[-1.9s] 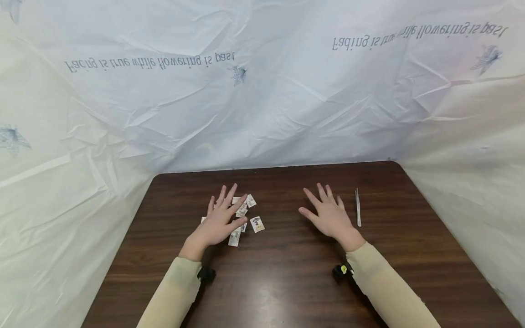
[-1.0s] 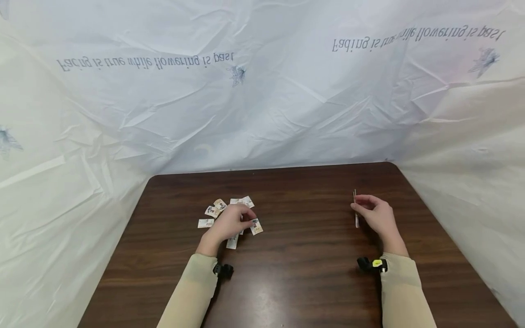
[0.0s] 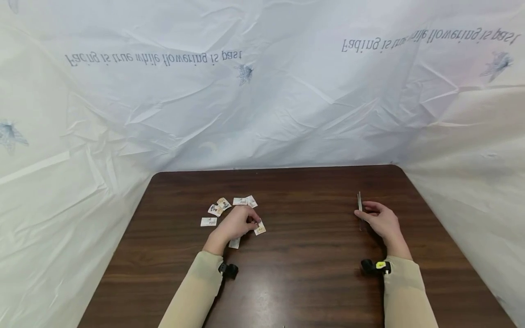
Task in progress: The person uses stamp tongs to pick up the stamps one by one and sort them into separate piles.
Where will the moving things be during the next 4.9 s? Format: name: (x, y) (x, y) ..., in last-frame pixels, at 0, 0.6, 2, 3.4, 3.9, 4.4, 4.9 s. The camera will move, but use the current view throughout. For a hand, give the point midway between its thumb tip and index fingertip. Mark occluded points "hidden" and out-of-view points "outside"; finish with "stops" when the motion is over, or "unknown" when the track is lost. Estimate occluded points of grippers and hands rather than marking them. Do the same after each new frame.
metal stamp tongs: (360, 210) (360, 209) (358, 209) (318, 215) (288, 235) (283, 244) (278, 246)
right hand: (364, 208) (363, 209) (361, 211) (322, 220) (291, 241) (283, 249) (276, 250)

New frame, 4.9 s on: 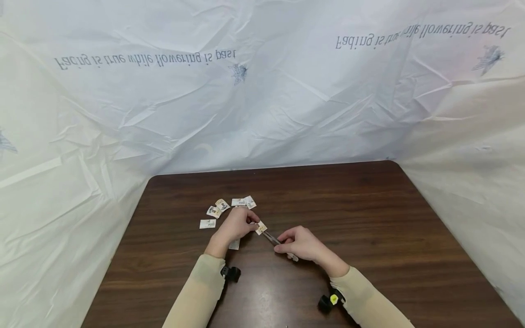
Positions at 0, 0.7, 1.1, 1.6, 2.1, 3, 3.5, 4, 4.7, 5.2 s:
metal stamp tongs: (278, 244) (276, 243) (276, 242) (275, 241) (275, 240) (284, 230) (325, 222) (327, 223) (324, 223) (328, 227)
orange and white stamp: (259, 227) (259, 227) (259, 226) (259, 227) (260, 227) (266, 219) (302, 229) (309, 232) stops
left hand: (260, 226) (260, 226) (260, 226) (260, 226) (260, 227) (261, 220) (292, 227) (312, 234) stops
right hand: (276, 249) (273, 247) (275, 247) (273, 244) (274, 245) (288, 235) (328, 226) (333, 225) (330, 225) (332, 232)

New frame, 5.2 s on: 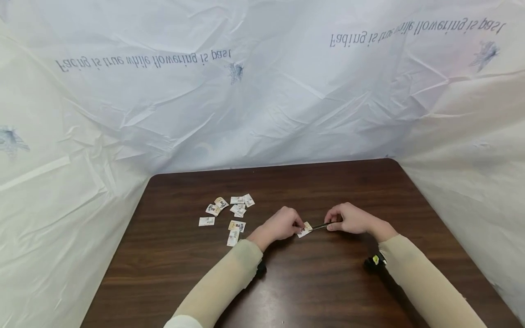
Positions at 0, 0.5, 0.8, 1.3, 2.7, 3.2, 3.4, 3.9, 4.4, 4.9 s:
metal stamp tongs: (326, 224) (320, 235) (318, 234) (320, 235) (320, 234) (320, 233) (322, 230) (326, 223) (339, 211) (349, 208)
orange and white stamp: (304, 230) (303, 230) (302, 230) (303, 230) (303, 229) (302, 228) (303, 225) (307, 218) (320, 207) (331, 204)
left hand: (306, 232) (304, 235) (303, 235) (304, 235) (304, 235) (305, 234) (305, 233) (307, 227) (310, 219) (309, 218)
right hand: (329, 229) (322, 238) (319, 238) (321, 240) (322, 238) (323, 236) (324, 233) (329, 226) (342, 214) (353, 209)

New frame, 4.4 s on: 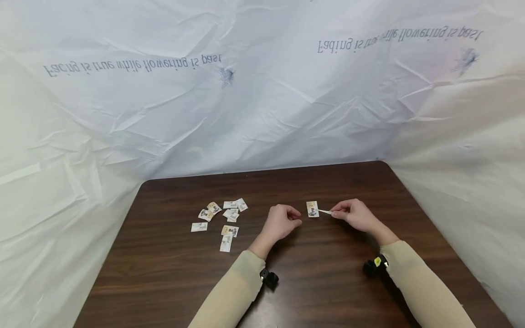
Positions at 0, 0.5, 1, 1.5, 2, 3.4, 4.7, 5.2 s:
metal stamp tongs: (331, 212) (341, 209) (342, 209) (344, 210) (345, 210) (339, 206) (317, 209) (309, 213)
orange and white stamp: (313, 209) (323, 206) stops
left hand: (303, 220) (302, 220) (292, 217) (251, 220) (231, 229) (224, 229) stops
right hand: (335, 215) (345, 210) (345, 210) (346, 210) (351, 212) (341, 207) (320, 210) (311, 214)

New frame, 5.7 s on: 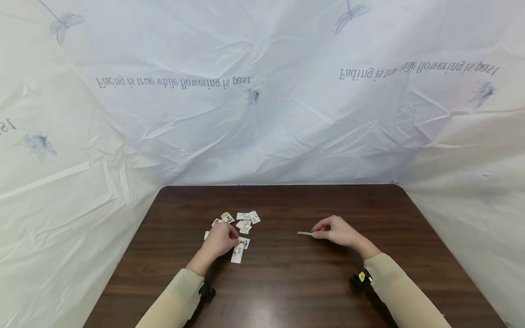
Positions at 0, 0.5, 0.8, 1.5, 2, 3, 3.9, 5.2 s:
metal stamp tongs: (313, 234) (303, 237) (300, 238) (296, 239) (294, 240) (292, 242) (278, 247) (262, 246)
right hand: (315, 236) (304, 240) (301, 241) (297, 242) (295, 243) (293, 245) (279, 251) (262, 252)

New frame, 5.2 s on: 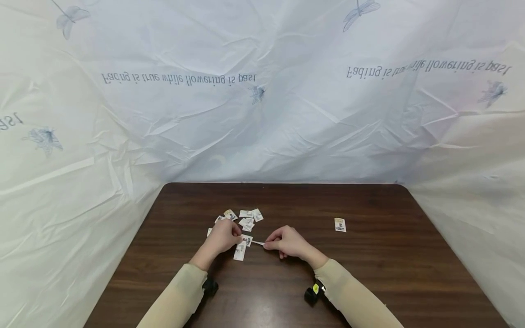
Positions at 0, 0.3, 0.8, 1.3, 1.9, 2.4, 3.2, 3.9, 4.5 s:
metal stamp tongs: (265, 244) (265, 244) (265, 244) (265, 243) (265, 243) (270, 239) (301, 242) stops
orange and white stamp: (244, 240) (244, 240) (244, 240) (245, 240) (246, 240) (250, 236) (284, 231) stops
left hand: (242, 241) (242, 240) (242, 241) (242, 241) (242, 241) (245, 234) (279, 235) (283, 237) (282, 238)
right hand: (265, 250) (265, 249) (264, 248) (264, 248) (264, 248) (270, 244) (302, 245) stops

